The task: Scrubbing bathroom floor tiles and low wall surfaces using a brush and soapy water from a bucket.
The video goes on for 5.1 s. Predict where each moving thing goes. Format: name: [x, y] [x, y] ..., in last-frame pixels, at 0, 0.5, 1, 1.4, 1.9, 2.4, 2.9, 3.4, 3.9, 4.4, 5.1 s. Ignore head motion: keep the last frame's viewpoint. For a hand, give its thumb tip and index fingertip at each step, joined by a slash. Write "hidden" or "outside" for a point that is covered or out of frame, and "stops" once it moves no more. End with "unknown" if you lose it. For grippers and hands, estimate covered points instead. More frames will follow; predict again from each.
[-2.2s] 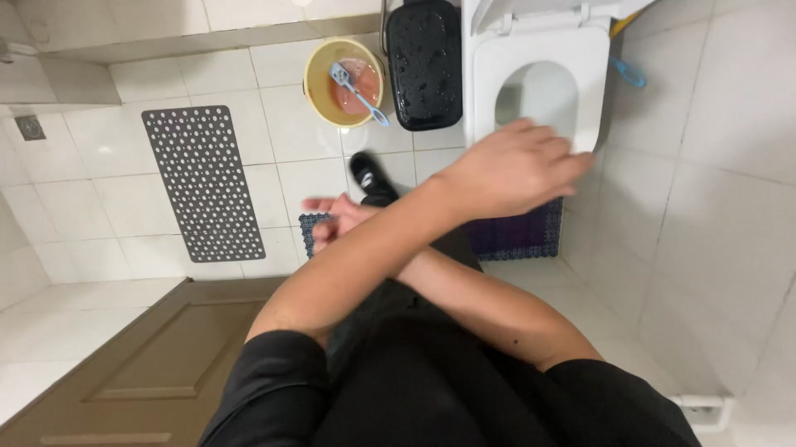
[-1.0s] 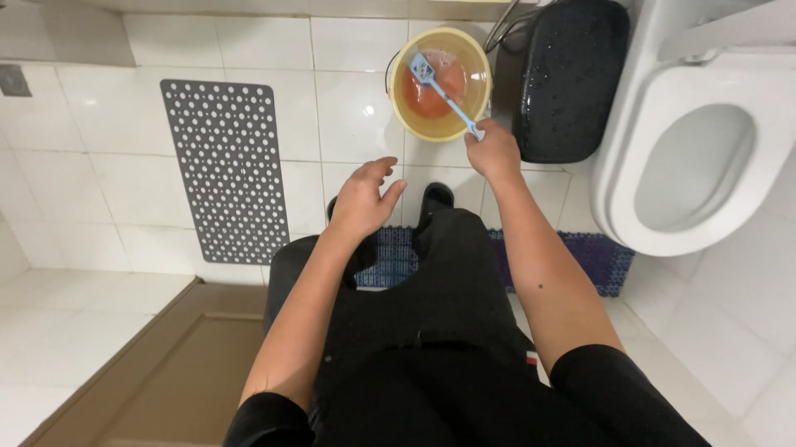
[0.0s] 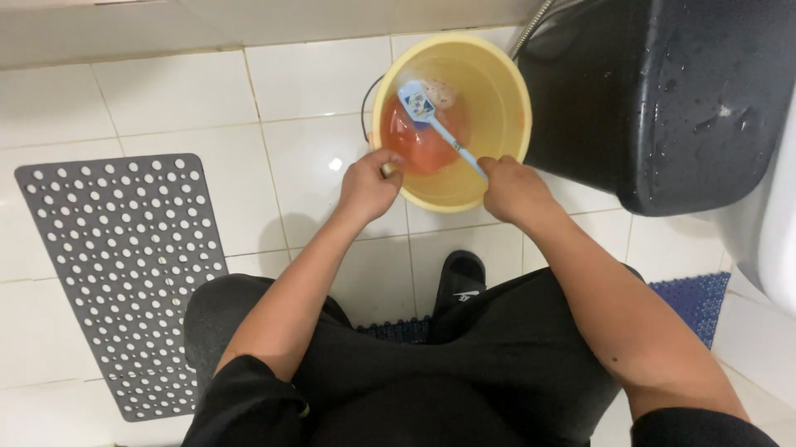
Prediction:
yellow plastic bucket: [450, 123] [386, 125] [356, 117] [345, 124] [328, 107] stops
blue long-handled scrub brush: [453, 142] [413, 138] [393, 136] [394, 127] [485, 45] [471, 28] [462, 19] outside outside outside outside
left hand: [399, 172]/[400, 162] [315, 154]/[325, 136] [300, 142]/[298, 119] [310, 127]/[284, 112] [315, 130]/[280, 107] [321, 141]/[275, 101] [326, 144]/[286, 100] [339, 153]/[310, 113] [337, 153]/[309, 112] [344, 147]/[319, 101] [353, 147]/[331, 97]
right hand: [500, 190]/[484, 162] [469, 187]/[443, 155] [443, 181]/[419, 149] [441, 178]/[424, 145] [530, 138]/[521, 89] [495, 95]/[490, 52] [472, 92]/[473, 56] [453, 61]/[450, 19] [447, 70]/[446, 23] [431, 89]/[442, 39] [494, 63]/[516, 28]

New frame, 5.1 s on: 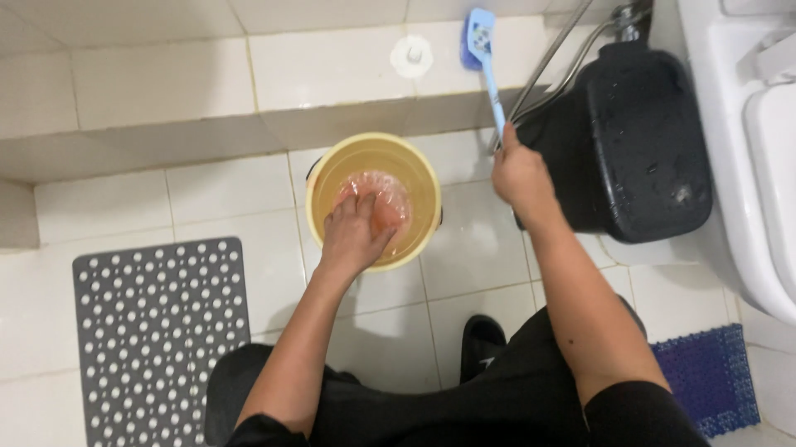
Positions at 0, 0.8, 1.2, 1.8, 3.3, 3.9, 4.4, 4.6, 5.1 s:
blue long-handled scrub brush: [494, 97] [479, 106] [453, 115] [502, 104] [441, 127] [477, 98] [466, 115] [455, 120] [463, 106]
right hand: [499, 153]/[510, 125] [478, 136]/[479, 120] [458, 151]/[461, 130] [492, 137]/[504, 118] [445, 167]/[450, 145] [476, 135]/[483, 117] [464, 150]/[473, 130] [461, 155]/[464, 135] [466, 144]/[471, 126]

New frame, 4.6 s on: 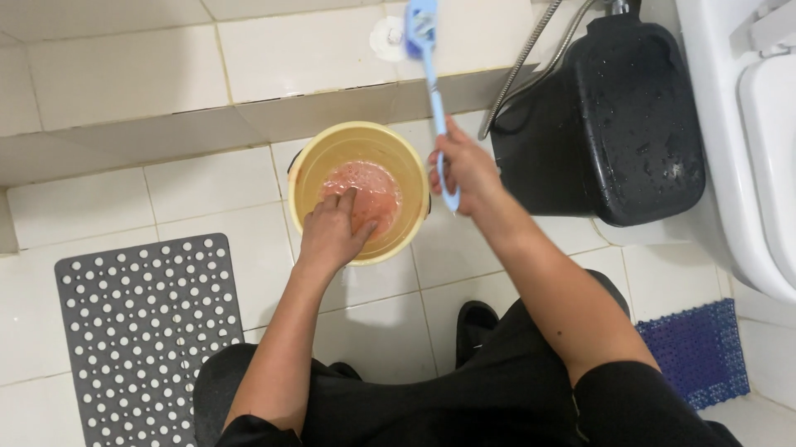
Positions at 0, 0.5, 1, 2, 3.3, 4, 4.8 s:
yellow plastic bucket: [358, 192] [358, 192] [358, 192] [358, 192] [352, 201] [350, 211] [327, 225]
blue long-handled scrub brush: [435, 99] [442, 85] [458, 92] [440, 108] [414, 128] [407, 164] [417, 237]
left hand: [373, 225]/[350, 188] [373, 228]/[350, 191] [370, 228]/[348, 193] [372, 228]/[348, 194] [350, 232]/[328, 198] [338, 235]/[325, 218] [318, 246]/[308, 207]
right hand: [442, 137]/[445, 115] [447, 125]/[453, 106] [457, 130]/[469, 109] [440, 150]/[445, 135] [431, 175]/[430, 145] [435, 219]/[433, 177] [450, 268]/[432, 233]

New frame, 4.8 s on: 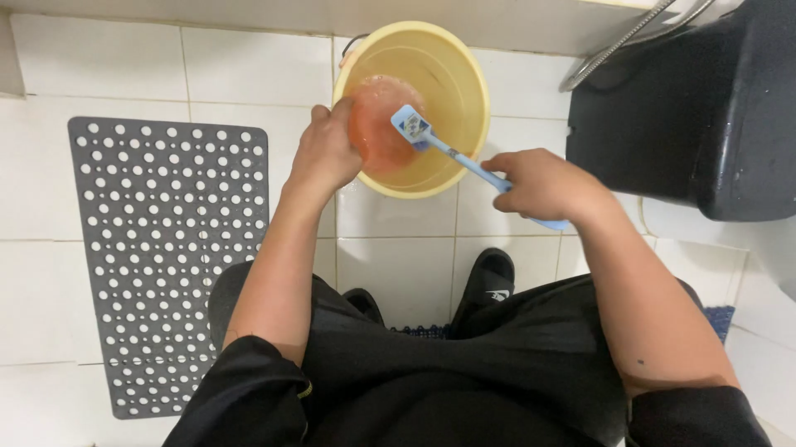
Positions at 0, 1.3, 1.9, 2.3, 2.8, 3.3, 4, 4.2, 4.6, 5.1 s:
yellow plastic bucket: [410, 109] [295, 94] [287, 96] [296, 93] [312, 72] [270, 100] [187, 156] [195, 153] stops
blue long-handled scrub brush: [470, 164] [425, 87] [409, 6] outside outside [461, 15] outside outside outside [534, 42]
left hand: [354, 148]/[353, 100] [249, 126]/[247, 89] [251, 136]/[245, 106] [245, 135]/[247, 112] [262, 114]/[268, 89] [217, 146]/[218, 120] [152, 207]/[123, 204] [175, 184]/[122, 193] [269, 131]/[220, 104] [360, 130]/[329, 94]
right hand: [500, 205]/[484, 166] [483, 156]/[463, 122] [461, 60]/[451, 25] [448, 48]/[441, 8] [428, 54]/[419, 18] [495, 67]/[487, 36] [453, 49]/[443, 13] [463, 38]/[454, 4] [561, 43]/[560, 19] [563, 106]/[565, 74]

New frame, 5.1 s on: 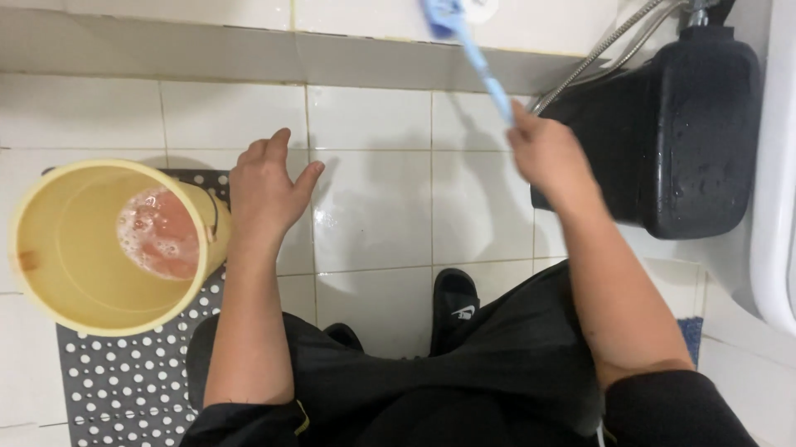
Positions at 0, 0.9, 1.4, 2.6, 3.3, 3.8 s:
blue long-handled scrub brush: [483, 72] [522, 85] [500, 72] [510, 76] [488, 68] [496, 68]
left hand: [318, 167]/[283, 133] [343, 169]/[311, 133] [337, 175]/[305, 138] [331, 173]/[301, 140] [324, 171]/[292, 139] [327, 167]/[296, 134]
right hand: [515, 132]/[514, 101] [534, 152]/[542, 121] [520, 138]/[524, 104] [516, 119]/[493, 113] [483, 114]/[461, 122] [485, 112]/[464, 122]

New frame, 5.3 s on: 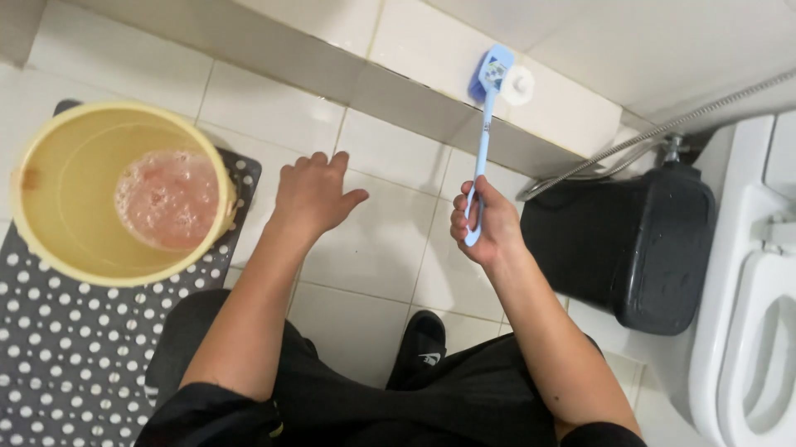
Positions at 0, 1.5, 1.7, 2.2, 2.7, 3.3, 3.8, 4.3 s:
blue long-handled scrub brush: [485, 139] [403, 106] [390, 101] [315, 108] [138, 231] [150, 233] [311, 105] [464, 103]
left hand: [363, 192]/[340, 157] [361, 185]/[326, 127] [345, 199]/[307, 143] [263, 292]/[210, 267] [258, 290]/[221, 285] [242, 287]/[212, 287] [259, 262]/[230, 241] [256, 261]/[226, 233]
right hand: [482, 170]/[469, 185] [411, 156]/[397, 146] [395, 162]/[383, 146] [342, 172]/[329, 164] [231, 277]/[221, 231] [177, 248]/[176, 232] [388, 165]/[367, 125] [519, 148]/[514, 136]

